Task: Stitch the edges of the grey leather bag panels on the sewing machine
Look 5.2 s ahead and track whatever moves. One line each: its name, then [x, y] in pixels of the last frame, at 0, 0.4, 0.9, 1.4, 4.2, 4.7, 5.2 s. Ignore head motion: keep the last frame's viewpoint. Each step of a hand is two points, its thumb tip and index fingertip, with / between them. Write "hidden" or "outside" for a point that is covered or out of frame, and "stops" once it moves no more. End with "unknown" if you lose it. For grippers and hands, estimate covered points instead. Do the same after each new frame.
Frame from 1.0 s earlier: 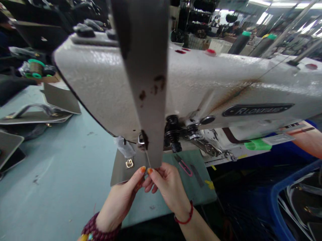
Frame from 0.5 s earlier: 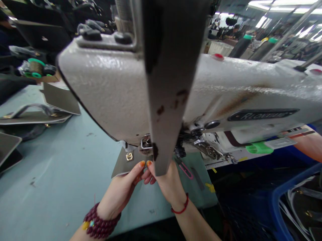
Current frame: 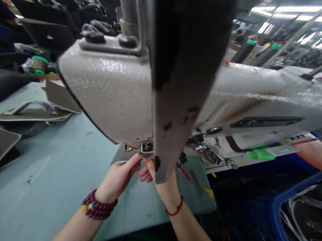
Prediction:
grey leather bag panel with wrapped handle: [122, 155] [122, 153] hidden hidden [115, 159] [100, 160] [100, 160]
left hand: [142, 155]/[144, 163] [141, 151]/[134, 166] unknown
right hand: [147, 157]/[142, 167] [141, 170]/[136, 178] [146, 175]/[143, 186] [159, 169]/[158, 179] [146, 152]/[139, 164] [146, 154]/[142, 167] [143, 171]/[138, 185]

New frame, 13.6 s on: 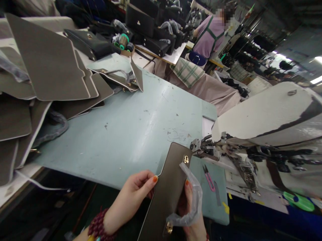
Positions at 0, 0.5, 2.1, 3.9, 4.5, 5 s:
grey leather bag panel with wrapped handle: [166, 194] [160, 183] [179, 129] stops
grey leather bag panel with wrapped handle: hidden hidden [119, 160] [151, 176] [162, 189] [173, 179]
left hand: [159, 176]/[154, 190] [148, 158]/[148, 171] [95, 142]/[96, 144] [163, 234]/[167, 209] [153, 210]/[151, 194] [175, 189]/[175, 183]
right hand: [184, 181]/[176, 173] [178, 175]/[174, 168] [173, 193]/[174, 174] [192, 199]/[170, 188] [178, 206]/[167, 196] [203, 203]/[189, 191]

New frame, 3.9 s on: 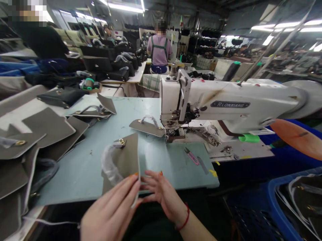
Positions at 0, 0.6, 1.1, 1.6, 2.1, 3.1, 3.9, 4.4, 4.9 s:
grey leather bag panel with wrapped handle: [123, 167] [143, 177] [146, 164] [155, 169] [157, 183] [153, 210] [154, 210] [157, 208] [160, 208]
left hand: [144, 203]/[144, 186] [139, 195]/[141, 187] [151, 172]/[155, 168] [155, 172]/[161, 176] [155, 206]/[154, 176] [144, 184]/[149, 193] [144, 190]/[145, 198] [148, 195]/[149, 201] [151, 193]/[152, 200]
right hand: [158, 170]/[147, 172] [152, 180]/[147, 179] [166, 168]/[159, 167] [154, 193]/[155, 189] [158, 195]/[158, 204] [168, 192]/[162, 185] [171, 193]/[164, 190] [161, 187]/[157, 192] [162, 182]/[158, 188]

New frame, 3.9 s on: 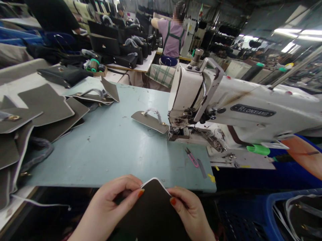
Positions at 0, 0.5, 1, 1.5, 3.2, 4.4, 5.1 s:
grey leather bag panel with wrapped handle: [151, 214] [155, 213] [158, 213] [159, 216] hidden [157, 122] [161, 131]
left hand: [142, 190]/[142, 199] [146, 196]/[147, 204] [150, 195]/[150, 204] [154, 189]/[153, 197] unknown
right hand: [171, 197]/[163, 193] [162, 190]/[155, 194] [163, 185]/[158, 190] [164, 174]/[165, 191] [172, 167]/[167, 163] [167, 142]/[164, 152] [170, 135]/[164, 143]

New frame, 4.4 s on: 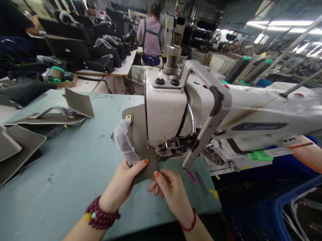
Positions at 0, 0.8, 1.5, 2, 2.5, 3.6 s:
grey leather bag panel with wrapped handle: [138, 144] [144, 156] [144, 157] [144, 156] [141, 155] [126, 156]
left hand: [148, 160]/[148, 162] [152, 153]/[155, 147] [154, 157]/[153, 159] [154, 152]/[152, 152] [152, 151]/[151, 151] [156, 159]/[158, 166]
right hand: [155, 171]/[153, 185] [158, 159]/[152, 170] [158, 159]/[152, 169] [157, 155]/[148, 165] [156, 160]/[148, 167] [170, 164]/[164, 171]

